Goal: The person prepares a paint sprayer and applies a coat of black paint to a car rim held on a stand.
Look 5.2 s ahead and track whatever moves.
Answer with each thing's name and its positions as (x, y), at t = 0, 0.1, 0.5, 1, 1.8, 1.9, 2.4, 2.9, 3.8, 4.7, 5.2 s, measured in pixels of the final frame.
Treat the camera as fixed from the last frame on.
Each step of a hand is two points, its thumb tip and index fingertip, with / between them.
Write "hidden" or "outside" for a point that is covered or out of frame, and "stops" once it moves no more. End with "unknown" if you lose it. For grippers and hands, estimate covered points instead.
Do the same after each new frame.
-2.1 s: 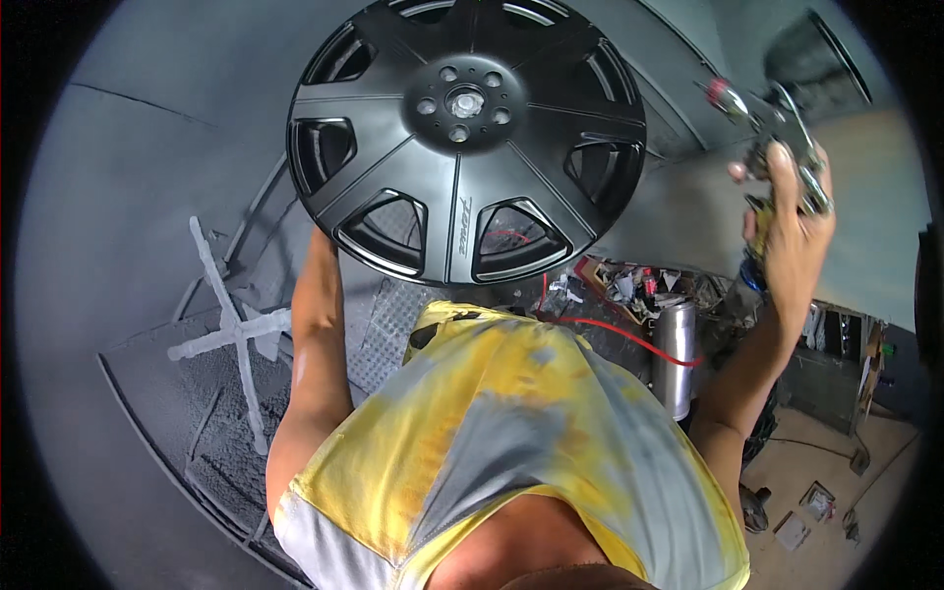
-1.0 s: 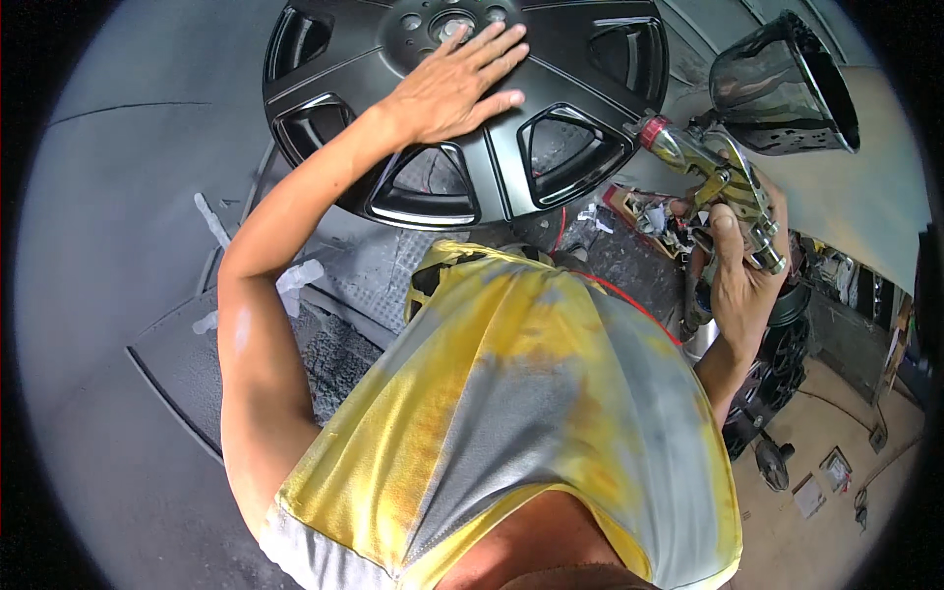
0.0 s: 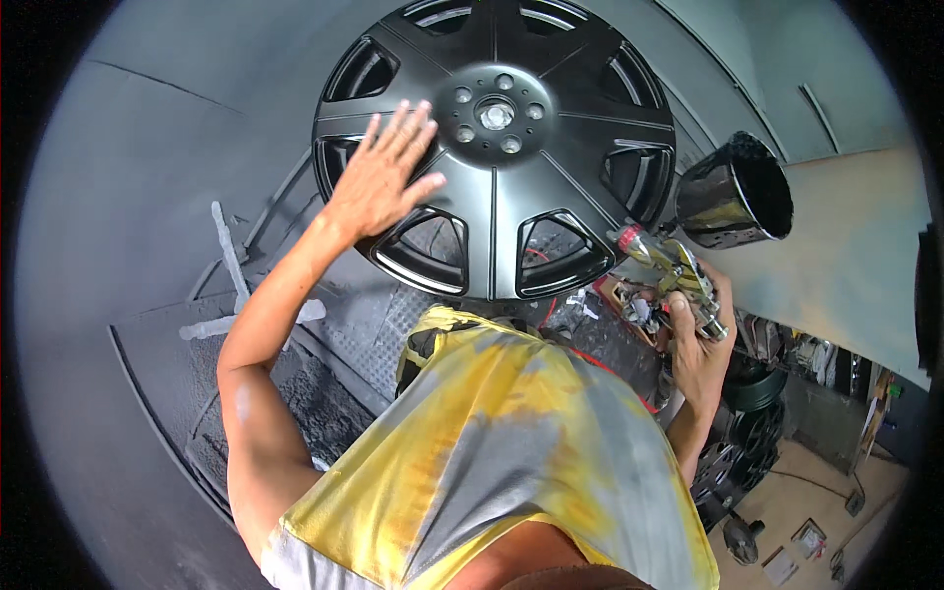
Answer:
spray gun with black cup and red nozzle: (681, 268) (679, 265) (668, 263) (667, 279) (541, 489) (531, 507) (459, 547) (327, 387) (298, 298) (416, 505) (543, 576)
red air hose: (593, 361) (589, 357) (598, 356) (576, 329) (599, 448) (597, 463) (607, 356) (502, 322) (518, 247) (572, 327) (573, 418)
left hand: (439, 181)/(435, 124) (423, 160)/(413, 108) (411, 141)/(395, 95) (302, 204)/(285, 180) (593, 478)/(533, 462) (566, 497)/(519, 485) (461, 550)/(457, 525) (333, 386)/(339, 375) (315, 288)/(315, 289) (422, 499)/(414, 477) (536, 588)/(530, 571)
right hand: (670, 292)/(683, 262) (670, 290)/(684, 260) (662, 289)/(674, 257) (668, 311)/(670, 265) (563, 495)/(538, 490) (557, 504)/(527, 505) (574, 455)/(560, 434) (575, 266)/(570, 263) (700, 201)/(695, 192) (515, 431)/(500, 418) (582, 504)/(561, 499)

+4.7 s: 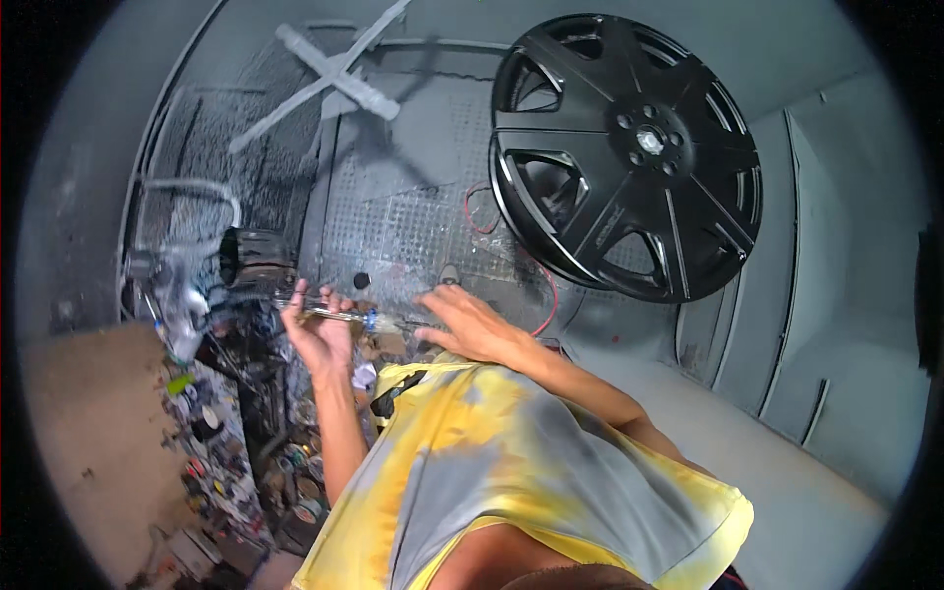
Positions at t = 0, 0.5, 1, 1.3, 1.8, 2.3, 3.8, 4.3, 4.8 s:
spray gun with black cup and red nozzle: (280, 298) (289, 486) (348, 553) (354, 540) (368, 480) (331, 458) (266, 377) hidden hidden
spray gun with silver cup: hidden hidden hidden hidden hidden hidden hidden (145, 283) (161, 247)
red air hose: (552, 302) (471, 372) (416, 441) (400, 414) (406, 379) (416, 368) (447, 365) (415, 401) (468, 400)
left hand: (291, 298)/(306, 278) (273, 488)/(283, 469) (343, 556)/(349, 542) (352, 539)/(357, 531) (372, 471)/(372, 472) (335, 452)/(339, 448) (267, 373)/(269, 371) (153, 297)/(145, 296) (162, 271)/(152, 265)
right hand: (425, 327)/(425, 306) (389, 457)/(377, 436) (405, 493)/(398, 480) (405, 449)/(399, 434) (424, 414)/(418, 402) (429, 416)/(429, 399) (444, 417)/(454, 403) (389, 442)/(390, 429) (399, 416)/(412, 406)

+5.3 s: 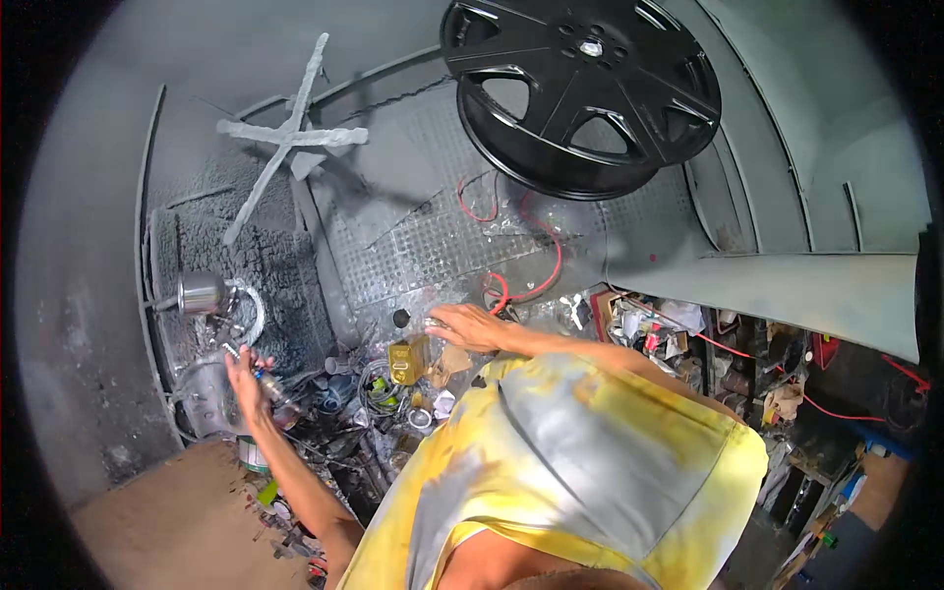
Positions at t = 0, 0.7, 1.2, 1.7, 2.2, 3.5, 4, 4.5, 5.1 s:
spray gun with silver cup: (221, 327) (255, 238) (264, 206) (310, 233) (288, 256) (283, 281) (252, 228) (207, 78) hidden
red air hose: (538, 286) (548, 265) (535, 217) (547, 209) (584, 200) (551, 204) (410, 367) (446, 500) outside
left hand: (243, 348)/(238, 349) (283, 252)/(283, 262) (301, 221)/(313, 222) (332, 237)/(362, 228) (303, 267)/(338, 258) (299, 336)/(307, 277) (289, 294)/(307, 235) (470, 305)/(464, 249) (731, 479)/(741, 453)
right hand: (432, 336)/(433, 320) (423, 283)/(418, 264) (459, 265)/(448, 251) (500, 283)/(490, 270) (474, 293)/(466, 289) (317, 306)/(290, 265) (260, 271)/(246, 231) (172, 206)/(183, 150) unknown

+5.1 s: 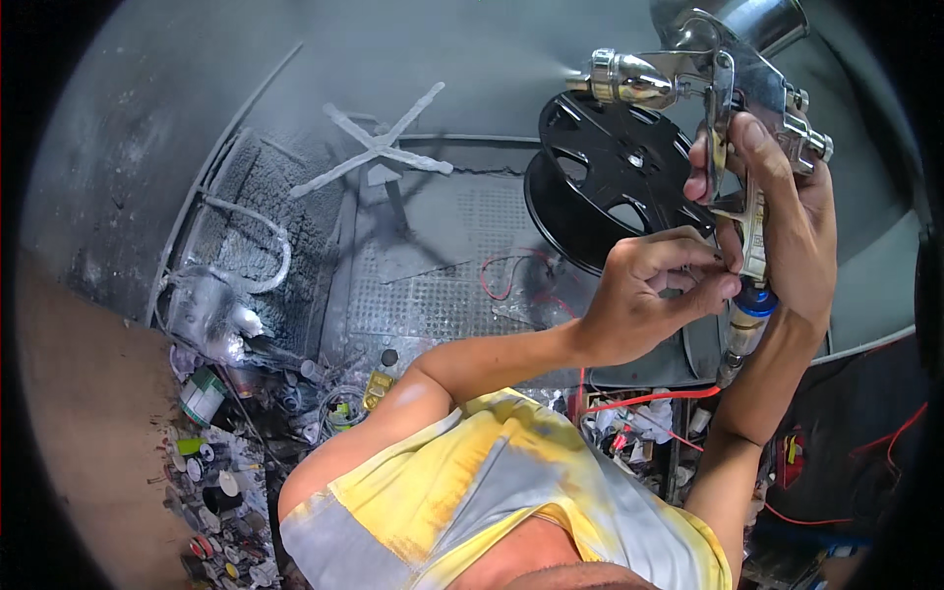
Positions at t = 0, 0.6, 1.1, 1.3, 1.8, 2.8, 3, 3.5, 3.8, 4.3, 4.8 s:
black car rim: (619, 177) (619, 177) (619, 177) (619, 177) (619, 177) (619, 177) (619, 177) (608, 216) (603, 228) (602, 232) (614, 217)
spray gun with silver cup: (737, 96) (739, 233) (705, 251) (702, 251) (720, 227) (726, 166) (702, 163) (681, 167) (701, 162) (703, 165) (747, 168)
red air hose: (649, 397) (690, 297) (659, 265) (658, 259) (670, 241) (671, 217) (666, 219) (648, 229) (660, 213) (664, 200) (660, 235)
left hand: (726, 290)/(725, 276) (606, 159)/(602, 158) (638, 168)/(647, 147) (649, 178)/(658, 157) (641, 234)/(658, 228) (715, 157)/(723, 151) (645, 60)/(648, 55) (508, 145)/(509, 152) (509, 178)/(511, 184) (505, 177)/(510, 187) (527, 233)/(540, 245)
right hand: (747, 115)/(712, 126) (731, 243)/(742, 226) (696, 257)/(716, 257) (692, 255)/(713, 258) (714, 225)/(727, 231) (702, 177)/(711, 176) (694, 165)/(704, 165) (677, 170)/(686, 169) (696, 162)/(707, 162) (700, 166)/(709, 168) (739, 169)/(749, 173)

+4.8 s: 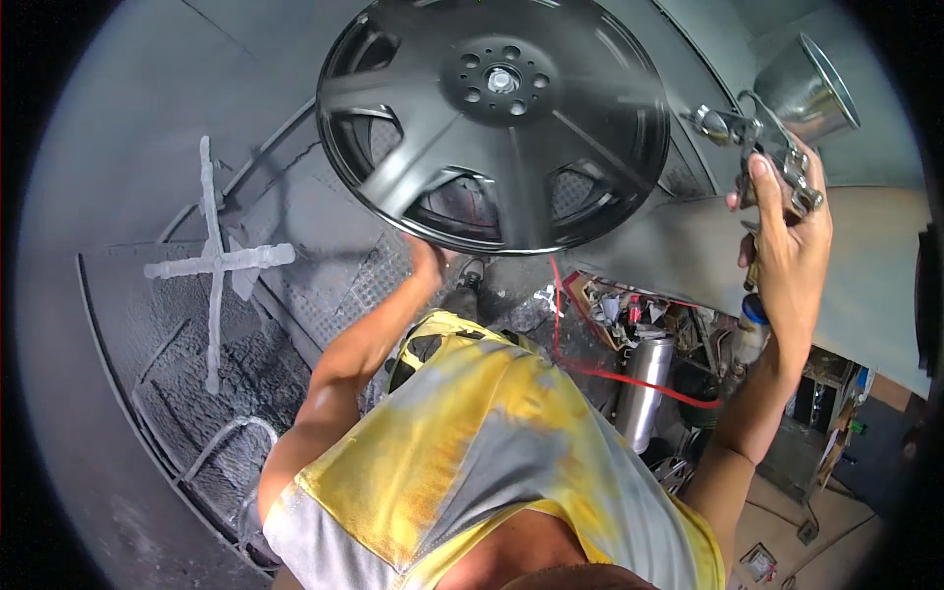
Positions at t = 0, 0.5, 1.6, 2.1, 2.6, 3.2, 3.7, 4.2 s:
black car rim: (497, 103) (497, 99) (498, 92) (501, 94) (489, 93) (488, 91) (482, 90) (500, 92)
spray gun with silver cup: (764, 136) (730, 147) (678, 279) (588, 107) (743, 116) (780, 229) (720, 296) (612, 330)
red air hose: (627, 379) (618, 419) (593, 484) (594, 366) (631, 337) (615, 425) (604, 466) (512, 381)
left hand: (419, 224)/(442, 221) (366, 173)/(380, 176) (465, 241)/(474, 245) (421, 229)/(435, 227) (370, 185)/(376, 184) (381, 191)/(391, 191) (432, 238)/(442, 233) (409, 220)/(425, 213)
right hand: (756, 156)/(762, 132) (730, 168)/(728, 128) (672, 300)/(687, 245) outside (726, 10)/(734, 22) (768, 228)/(773, 219) (712, 312)/(725, 290) (600, 357)/(620, 318)

